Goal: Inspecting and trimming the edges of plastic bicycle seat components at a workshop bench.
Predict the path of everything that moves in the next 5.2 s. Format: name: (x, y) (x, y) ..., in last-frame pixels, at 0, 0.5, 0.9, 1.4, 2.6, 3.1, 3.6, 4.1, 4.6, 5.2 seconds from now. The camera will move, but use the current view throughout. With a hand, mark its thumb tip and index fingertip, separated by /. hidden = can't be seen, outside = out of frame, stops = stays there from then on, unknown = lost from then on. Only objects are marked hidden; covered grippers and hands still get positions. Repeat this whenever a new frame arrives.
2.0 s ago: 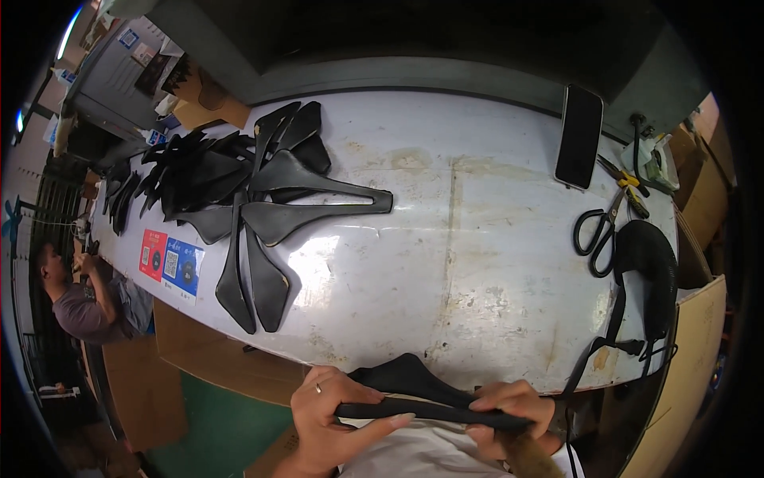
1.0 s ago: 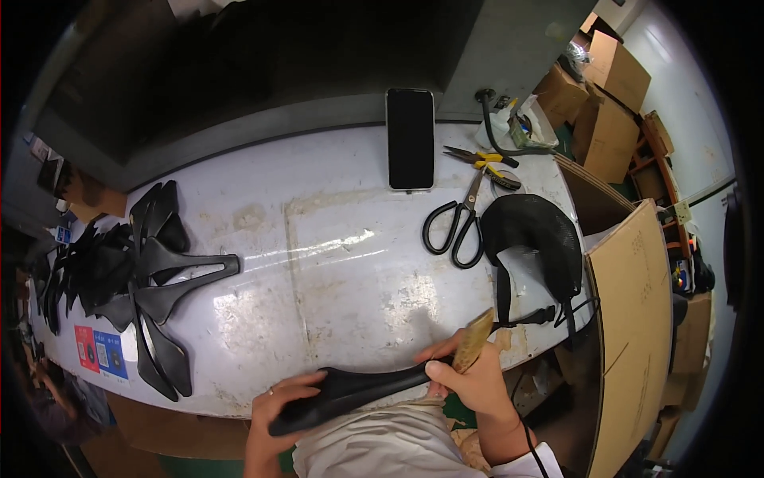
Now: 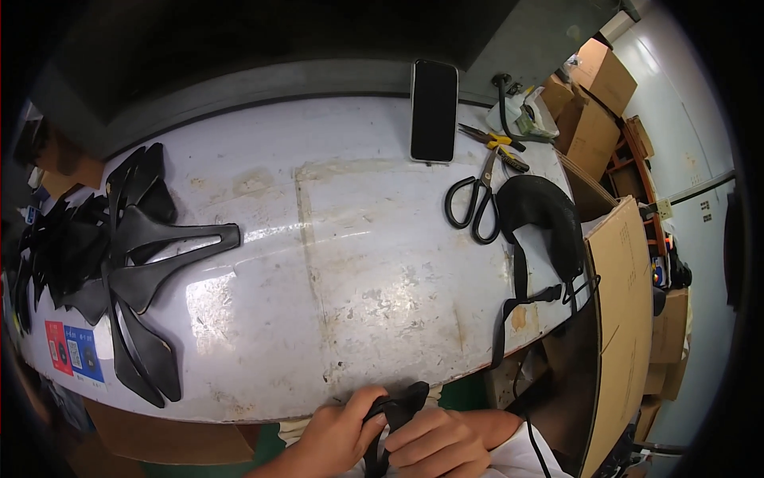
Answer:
black padded bicycle saddle: (392, 418) (393, 414) (392, 416) (388, 420) (422, 406) (435, 411) (425, 416) (436, 413) stops
tape-wrapped scraper blade: hidden hidden hidden hidden (436, 427) (558, 426) (499, 423) (447, 415) hidden hidden
left hand: (382, 419)/(383, 392) (377, 421)/(381, 398) (373, 424)/(375, 404) (366, 425)/(361, 408) (407, 423)/(389, 414) (430, 434)/(408, 430) (422, 443)/(419, 417) (427, 444)/(391, 444) (414, 450)/(395, 440) (413, 446)/(399, 441)
right hand: outside outside/(441, 467) outside outside outside/(486, 459) (489, 436)/(497, 428) (440, 477)/(450, 466) outside/(494, 468) outside outside

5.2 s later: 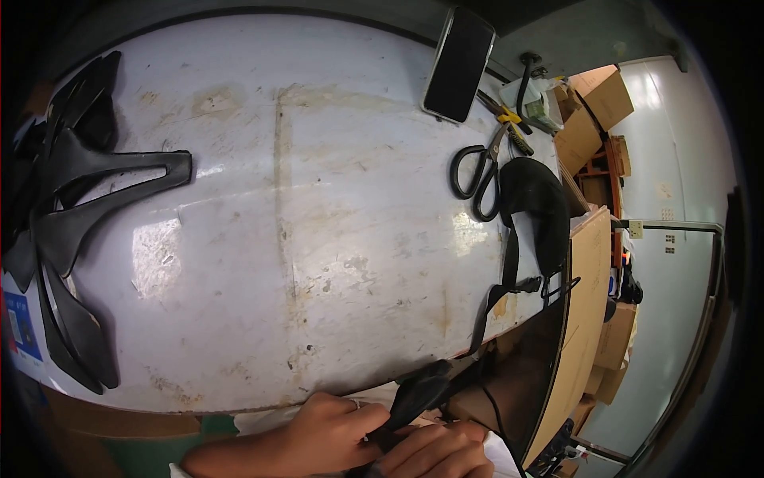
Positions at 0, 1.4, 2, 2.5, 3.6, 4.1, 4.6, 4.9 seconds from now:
black padded bicycle saddle: (409, 403) (424, 409) (418, 408) (415, 411) (410, 398) (410, 396) (405, 394) (401, 394)
tape-wrapped scraper blade: hidden (497, 435) (513, 391) (491, 425) (435, 454) (449, 437) (449, 434) (452, 440)
left hand: (383, 438)/(369, 434) (405, 453)/(409, 409) (386, 443)/(391, 401) (400, 443)/(400, 394) (397, 437)/(407, 387) (410, 437)/(411, 388) (398, 443)/(404, 389) (387, 442)/(402, 390)
right hand: outside (433, 453)/(452, 397) (444, 427)/(442, 394) (430, 444)/(442, 403) outside outside outside outside

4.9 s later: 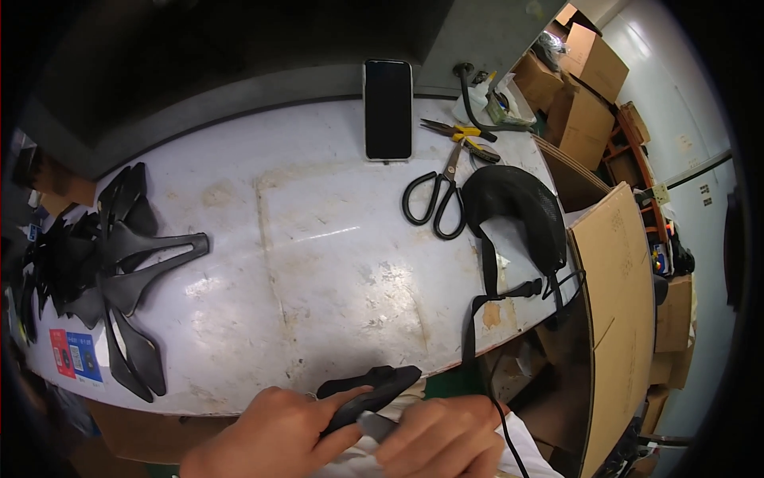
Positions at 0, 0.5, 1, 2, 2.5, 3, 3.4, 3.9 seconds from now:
black padded bicycle saddle: (364, 394) (360, 400) (372, 410) (397, 386) (400, 345) (412, 357) (392, 388) (308, 426)
tape-wrapped scraper blade: (382, 429) (365, 426) (383, 446) (433, 395) (363, 464) (360, 470) (497, 430) (484, 446)
left hand: (349, 435)/(368, 392) (342, 443)/(360, 397) outside/(331, 450) (347, 453)/(356, 414) (388, 432)/(371, 380) (390, 446)/(381, 387) (344, 461)/(348, 419) (317, 425)/(305, 397)
right hand: outside outside outside outside/(465, 465) outside outside (473, 461)/(479, 431) (463, 467)/(464, 440)

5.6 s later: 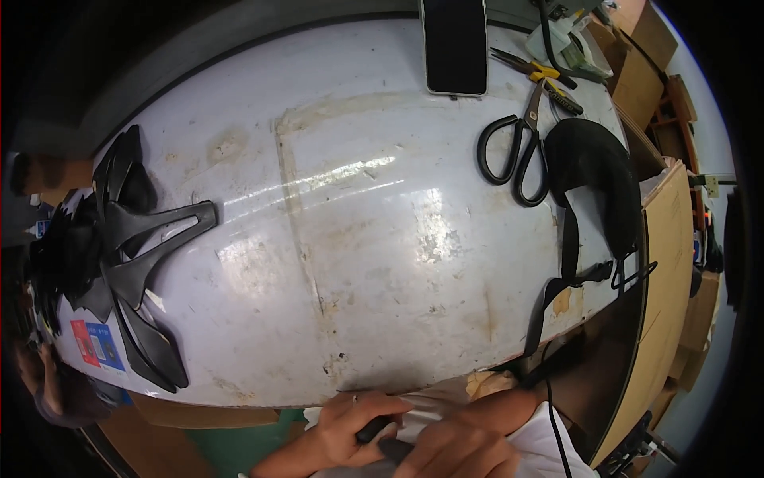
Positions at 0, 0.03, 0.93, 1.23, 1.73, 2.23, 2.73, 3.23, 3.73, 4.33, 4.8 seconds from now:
black padded bicycle saddle: (374, 428) (374, 428) (349, 434) (346, 431) (361, 429) (370, 422) (350, 477) outside (326, 429) (336, 447) (233, 440)
tape-wrapped scraper blade: (399, 452) (404, 449) (397, 451) (500, 467) (388, 453) (419, 454) (463, 277) stops
left hand: (396, 426)/(408, 401) (398, 427)/(409, 402) (381, 445)/(388, 406) (368, 435)/(381, 399) (379, 423)/(394, 400) (393, 416)/(399, 389) (314, 472)/(337, 435) outside (395, 439)/(263, 348) (338, 430)/(290, 363) (181, 380)/(223, 371)
right hand: outside outside outside outside outside outside (441, 387)/(468, 343) (391, 451)/(388, 427) (388, 426)/(403, 409) (396, 432)/(390, 401) (328, 457)/(308, 414)

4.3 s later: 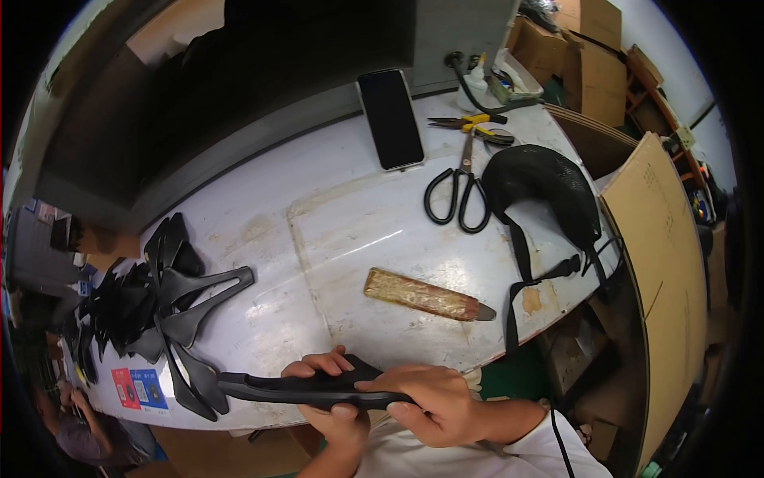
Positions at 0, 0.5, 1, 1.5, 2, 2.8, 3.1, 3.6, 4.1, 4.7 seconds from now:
black padded bicycle saddle: (322, 386) (261, 409) (381, 416) (396, 422) (420, 419) (671, 268) (683, 282) stops
black forked saddle cover: (196, 299) (196, 299) (196, 299) (196, 299) (196, 299) (196, 298) (320, 317) (396, 285) (318, 87) hidden
black forked saddle cover: hidden hidden hidden hidden hidden hidden hidden hidden (298, 269) (277, 262)
left hand: (336, 402)/(306, 370) (223, 393)/(257, 381) (369, 418)/(352, 379) (361, 417)/(361, 402) (412, 438)/(404, 423) (208, 334)/(202, 312) (294, 354)/(289, 326) (233, 109)/(234, 95) (328, 322)/(329, 305) (312, 307)/(306, 289)
right hand: (383, 410)/(374, 382) (341, 453)/(317, 400) (396, 383)/(380, 372) (423, 381)/(391, 384) (433, 411)/(425, 398) (640, 276)/(635, 258) (415, 313)/(394, 311) (461, 203)/(441, 226) (370, 65)/(352, 71) (202, 109)/(201, 93)

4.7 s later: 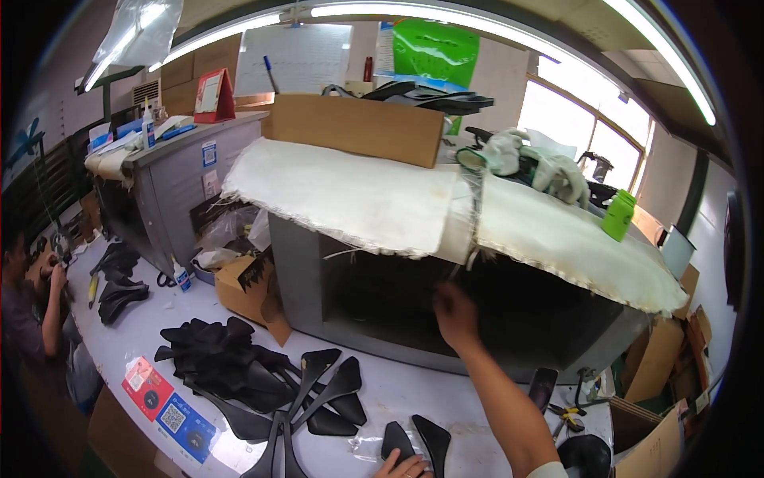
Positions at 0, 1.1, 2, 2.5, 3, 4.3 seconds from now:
black forked saddle cover: (415, 448) (381, 458) outside outside outside outside
left hand: outside/(429, 475) (384, 477)/(406, 470) outside outside outside outside
right hand: (432, 302)/(436, 287) outside/(485, 454) outside outside outside outside

